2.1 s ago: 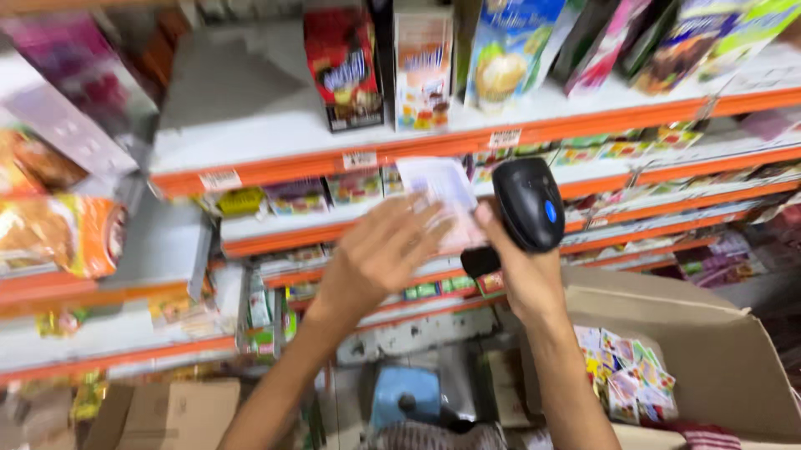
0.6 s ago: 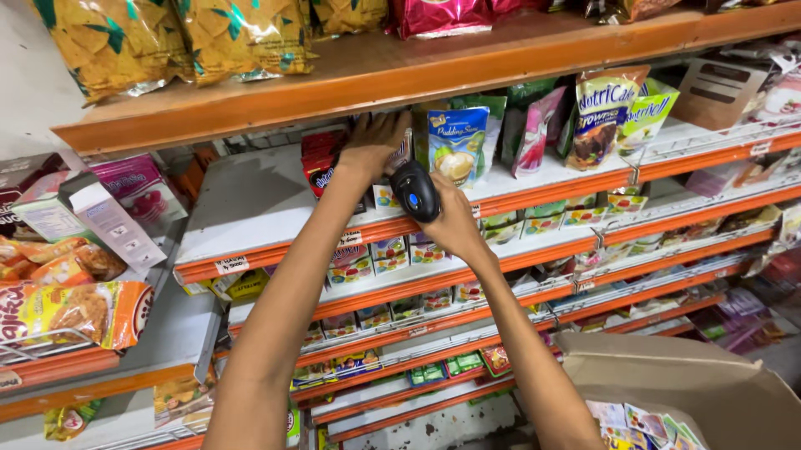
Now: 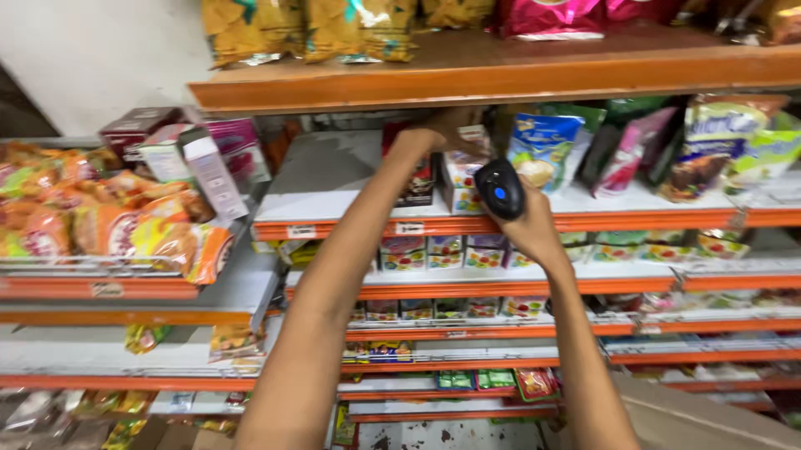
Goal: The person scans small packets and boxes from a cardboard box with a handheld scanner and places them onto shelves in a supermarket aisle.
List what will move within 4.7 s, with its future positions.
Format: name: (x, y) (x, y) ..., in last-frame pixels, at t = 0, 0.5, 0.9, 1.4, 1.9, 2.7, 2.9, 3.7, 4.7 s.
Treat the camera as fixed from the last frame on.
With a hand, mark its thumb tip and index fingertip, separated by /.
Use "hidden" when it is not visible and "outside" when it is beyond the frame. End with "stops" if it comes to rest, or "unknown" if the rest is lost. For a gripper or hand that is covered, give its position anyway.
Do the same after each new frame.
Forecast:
black handheld barcode scanner: (499, 189) (538, 220) outside outside outside outside outside (501, 412) (535, 437)
white and orange jelly powder sachet: hidden hidden hidden hidden hidden (614, 446) (527, 418) (452, 430) (477, 435)
left hand: (487, 158)/(489, 114) (502, 169)/(494, 124) (621, 436)/(619, 425) outside outside outside/(601, 432) outside/(522, 401) (439, 442)/(438, 388) outside/(491, 428)
right hand: (482, 201)/(491, 180) (521, 234)/(536, 207) outside outside outside outside outside (467, 441)/(480, 422) outside/(506, 444)

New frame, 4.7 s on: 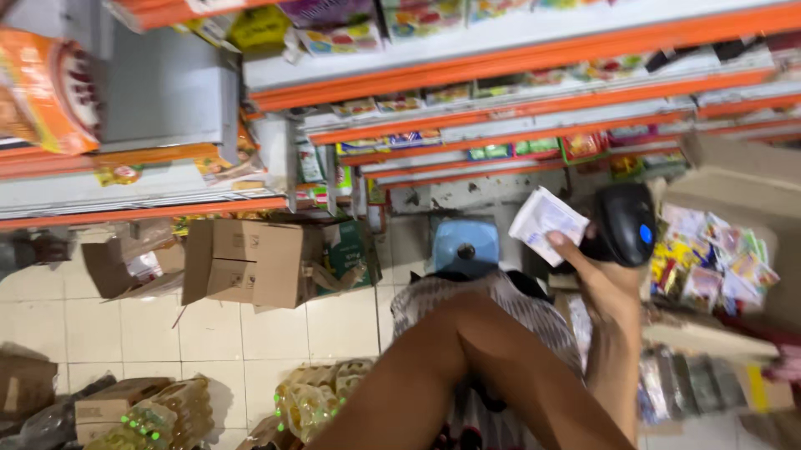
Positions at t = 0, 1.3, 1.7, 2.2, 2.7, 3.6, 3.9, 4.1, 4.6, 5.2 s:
black handheld barcode scanner: (623, 225) (723, 174) (702, 197) (569, 229) outside outside outside outside outside (717, 263)
white and orange jelly powder sachet: (548, 226) (590, 161) (521, 165) (516, 147) (677, 3) outside outside outside hidden hidden
left hand: (589, 282)/(591, 230) (548, 137)/(548, 133) (496, 151)/(490, 152) (513, 141)/(494, 157) (659, 15)/outside outside outside outside outside (736, 227)/(742, 214)
right hand: (553, 241)/(584, 233) (640, 189)/(671, 182) (641, 203)/(667, 203) (575, 255)/(576, 235) (662, 70)/(708, 47) outside outside outside outside (686, 249)/(699, 246)

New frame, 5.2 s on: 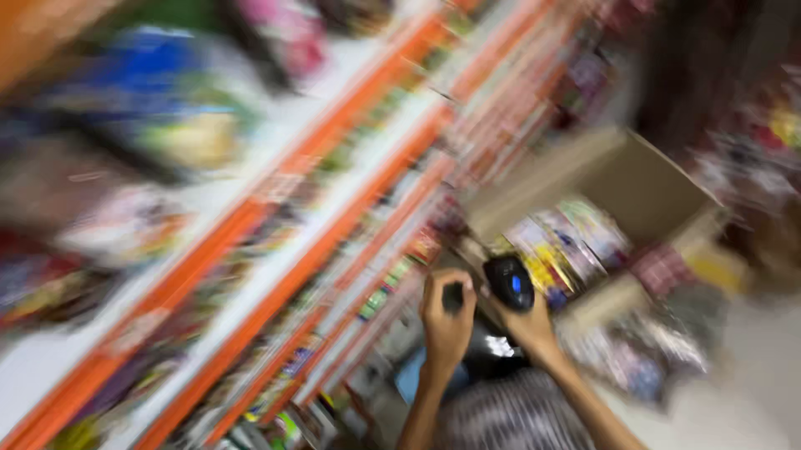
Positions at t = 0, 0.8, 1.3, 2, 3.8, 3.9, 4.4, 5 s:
black handheld barcode scanner: (509, 283) (652, 325) (682, 300) (483, 320) (403, 349) (400, 353) (384, 361) (322, 281)
white and orange jelly powder sachet: hidden (571, 263) (575, 266) (440, 332) (322, 399) (295, 399) (296, 398) (258, 313)
left hand: (470, 281)/(463, 275) (580, 276)/(562, 248) (544, 266)/(559, 254) (466, 339)/(449, 325) (306, 422)/(287, 406) (304, 410)/(299, 410) (299, 399)/(298, 398) outside/(147, 425)
right hand: (485, 291)/(494, 279) (633, 331)/(641, 341) (651, 303)/(654, 308) (478, 343)/(477, 334) (387, 379)/(390, 369) (384, 382)/(390, 372) (370, 395)/(379, 386) (291, 336)/(299, 299)

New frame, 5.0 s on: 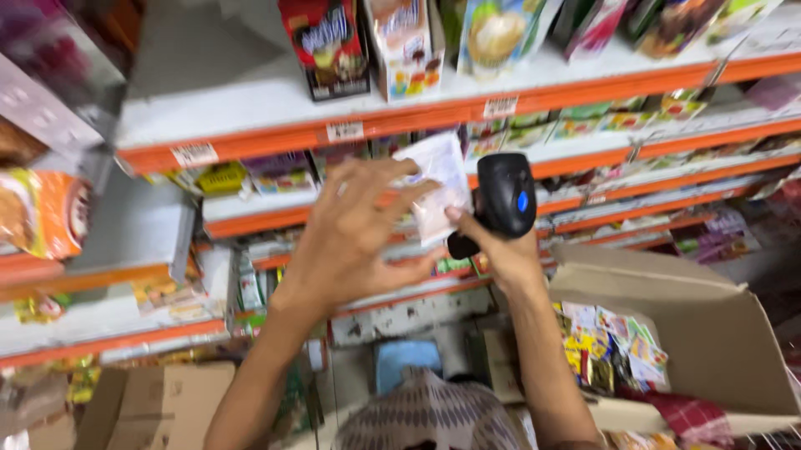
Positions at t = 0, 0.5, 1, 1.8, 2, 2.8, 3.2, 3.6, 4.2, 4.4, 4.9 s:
black handheld barcode scanner: (504, 196) (524, 38) (454, 64) (475, 111) (551, 214) (672, 367) (595, 324) (569, 326) (658, 352) (678, 363) (588, 351)
white and orange jelly powder sachet: (438, 186) outside outside hidden hidden hidden hidden hidden hidden hidden hidden
white and orange jelly powder sachet: hidden hidden hidden hidden hidden hidden hidden hidden hidden (605, 364) (524, 356)
left hand: (420, 228)/(414, 175) outside (432, 38)/outside outside (507, 124)/(497, 96) (583, 449)/(591, 407) (588, 411)/(594, 387) (573, 415)/(580, 399) (584, 351)/(583, 334) (569, 349)/(562, 339) (502, 329)/(497, 339)
right hand: (449, 219)/(471, 199) (487, 32)/(506, 17) (445, 89)/(448, 44) (443, 108)/(468, 78) (515, 207)/(513, 222) (654, 374)/(663, 369) (588, 336)/(598, 316) (574, 348)/(577, 338) (657, 386)/(653, 358) (651, 378)/(661, 357) (546, 357)/(565, 359)

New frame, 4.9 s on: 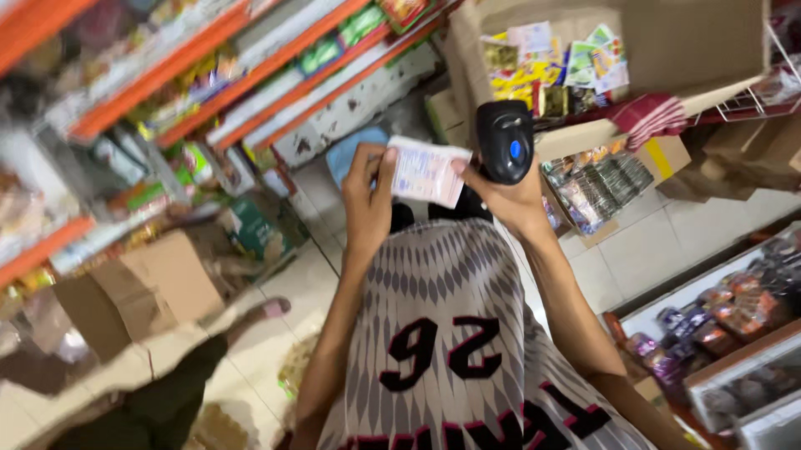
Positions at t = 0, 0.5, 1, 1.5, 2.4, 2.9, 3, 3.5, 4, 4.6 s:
black handheld barcode scanner: (504, 141) (504, 120) (462, 54) (476, 14) (405, 170) (407, 160) (394, 153) (354, 9) outside outside
white and orange jelly powder sachet: (428, 172) (425, 145) (388, 90) (279, 94) (329, 118) (300, 137) (277, 117) (274, 44) hidden hidden
left hand: (391, 152)/(392, 163) (390, 133)/(389, 120) (342, 74)/(347, 78) (260, 105)/(264, 88) (310, 106)/(314, 113) (277, 121)/(280, 119) (287, 123)/(289, 120) (152, 48)/outside unknown
right hand: (457, 163)/(478, 159) (457, 144)/(477, 134) (425, 84)/(445, 79) (447, 44)/(465, 34) (430, 193)/(416, 171) (382, 178)/(395, 151) (365, 172)/(376, 141) (299, 68)/(321, 26) outside outside

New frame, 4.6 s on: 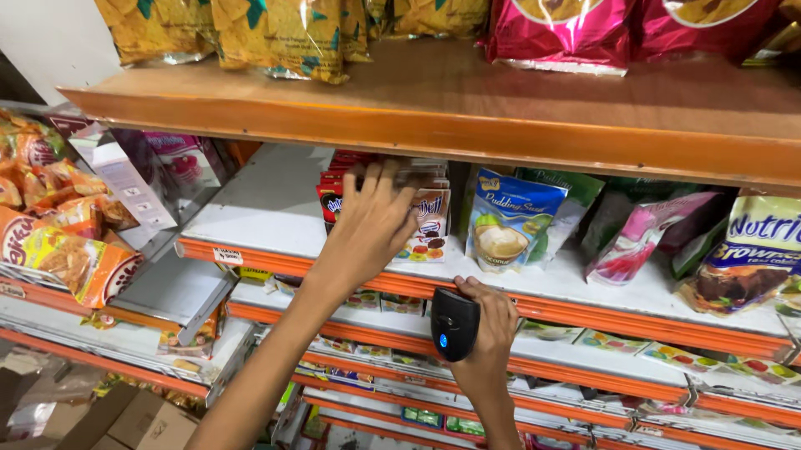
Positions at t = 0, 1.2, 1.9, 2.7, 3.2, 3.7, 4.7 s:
black handheld barcode scanner: (453, 324) outside outside outside outside outside outside
left hand: (417, 215)/(413, 181) (581, 448)/(588, 441) outside outside outside outside outside
right hand: (443, 323)/(458, 283) outside outside outside outside outside outside

